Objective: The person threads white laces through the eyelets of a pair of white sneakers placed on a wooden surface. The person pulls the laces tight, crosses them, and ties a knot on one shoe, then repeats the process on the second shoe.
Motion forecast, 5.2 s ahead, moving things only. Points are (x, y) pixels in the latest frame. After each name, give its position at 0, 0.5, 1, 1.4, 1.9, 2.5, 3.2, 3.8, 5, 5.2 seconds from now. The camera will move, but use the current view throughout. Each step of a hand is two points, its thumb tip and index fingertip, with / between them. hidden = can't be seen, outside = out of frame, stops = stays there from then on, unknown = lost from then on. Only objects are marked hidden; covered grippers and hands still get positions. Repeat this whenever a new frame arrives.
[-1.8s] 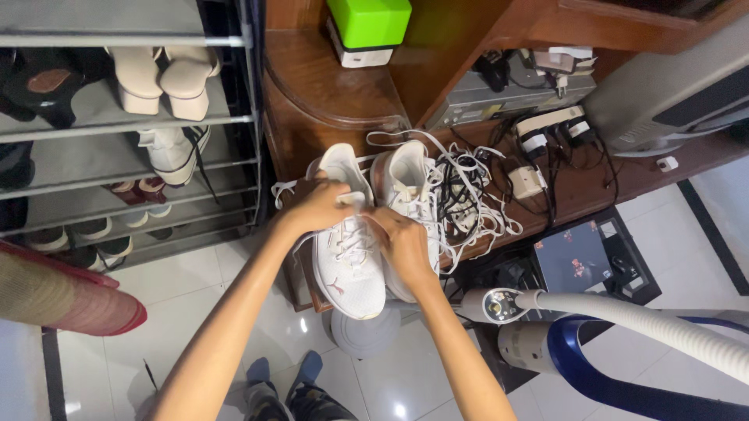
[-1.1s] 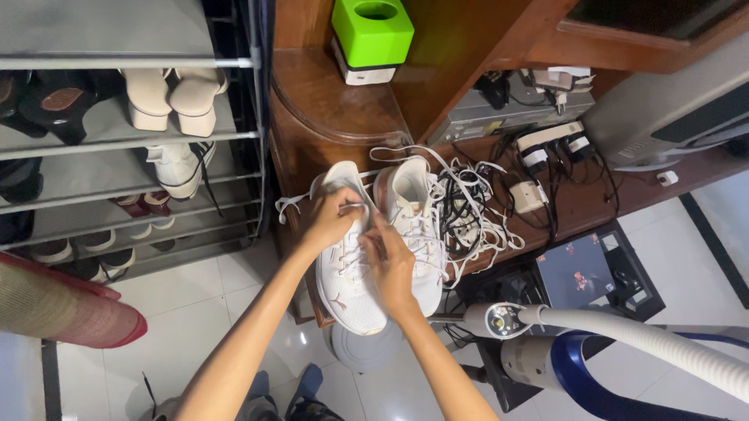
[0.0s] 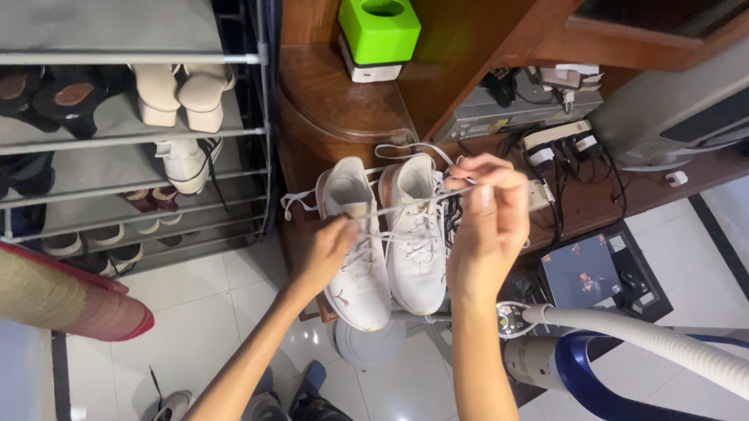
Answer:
white shoelace: (372, 225) (332, 236) (349, 252) (347, 249) (343, 251) (359, 261) (352, 259) (350, 259) (355, 246) (359, 246)
left hand: (355, 228)/(358, 227) (287, 205)/(266, 174) (335, 239)/(327, 234) (330, 255)/(322, 244) (325, 264)/(318, 263) (371, 288)/(378, 266) (308, 254)/(299, 227) (361, 297)/(356, 303) (343, 250)/(340, 245) (350, 245)/(346, 240)
right hand: (463, 193)/(460, 196) (382, 213)/(377, 210) (371, 230)/(358, 216) (367, 234)/(354, 220) (364, 243)/(354, 229) (407, 280)/(390, 283) (388, 280)/(371, 265) (383, 294)/(370, 276) (370, 241)/(368, 239) (376, 240)/(372, 241)

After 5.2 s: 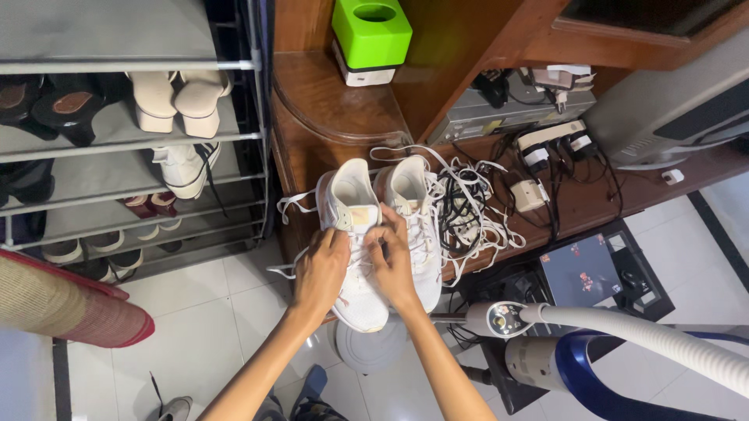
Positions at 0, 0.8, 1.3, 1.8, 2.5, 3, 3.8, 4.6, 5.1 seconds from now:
white sneaker with pink logo: (355, 247) (355, 248) (356, 249) (358, 249) (359, 250) (361, 251) (361, 260) stops
white shoelace: (355, 248) (358, 252) (360, 252) (361, 252) (363, 253) (384, 241) (388, 277) (369, 269) (375, 262)
left hand: (345, 248)/(341, 242) (353, 242)/(354, 239) (351, 247)/(349, 238) (355, 243)/(354, 239) (358, 244)/(355, 242) (366, 252)/(354, 224) (412, 278)/(396, 238) (358, 249)/(359, 243) (371, 252)/(374, 242)
right hand: (372, 242)/(368, 243) (372, 245)/(373, 235) (377, 245)/(373, 235) (378, 247)/(374, 235) (374, 249)/(375, 242) (524, 208)/(515, 212) (455, 245)/(446, 241) (381, 247)/(389, 238) (385, 250)/(383, 239)

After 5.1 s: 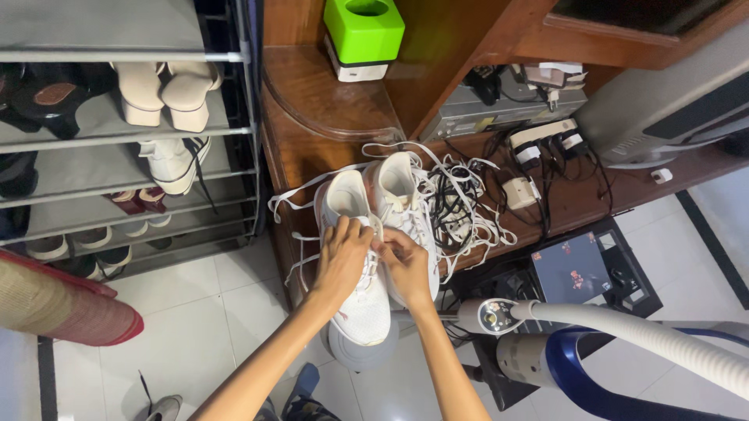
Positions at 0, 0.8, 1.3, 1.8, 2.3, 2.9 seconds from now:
white shoelace: (366, 257) (371, 257) (371, 262) (375, 262) (369, 265) (386, 252)
right hand: (376, 246)/(375, 234) (381, 246)/(378, 233) (382, 248)/(378, 237) (391, 243)/(386, 234) (387, 247)/(385, 244) (574, 268)/(567, 267)

